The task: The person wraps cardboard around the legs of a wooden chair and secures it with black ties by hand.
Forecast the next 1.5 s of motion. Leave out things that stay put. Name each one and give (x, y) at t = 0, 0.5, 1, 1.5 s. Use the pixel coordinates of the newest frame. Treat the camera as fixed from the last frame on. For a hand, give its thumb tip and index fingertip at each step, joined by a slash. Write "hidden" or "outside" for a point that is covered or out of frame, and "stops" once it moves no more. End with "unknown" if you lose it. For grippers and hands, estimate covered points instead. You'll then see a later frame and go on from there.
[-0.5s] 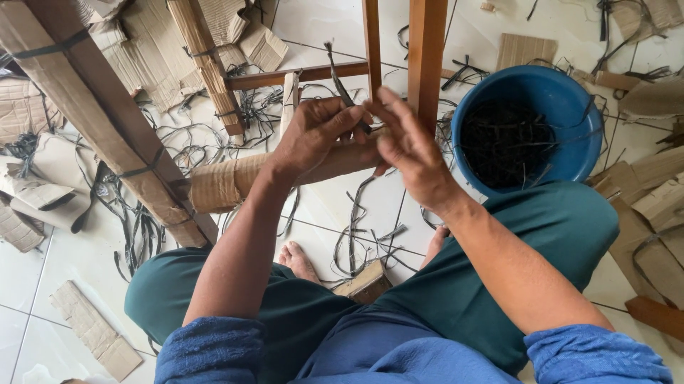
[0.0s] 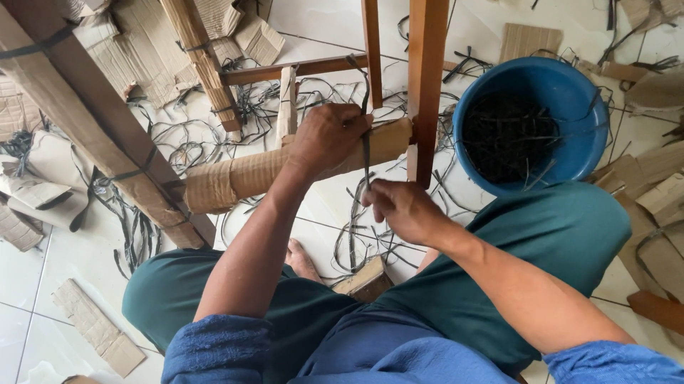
right hand: (371, 193)/(370, 210) (358, 148)/(360, 161) (361, 143)/(365, 155) (366, 140)/(370, 154)

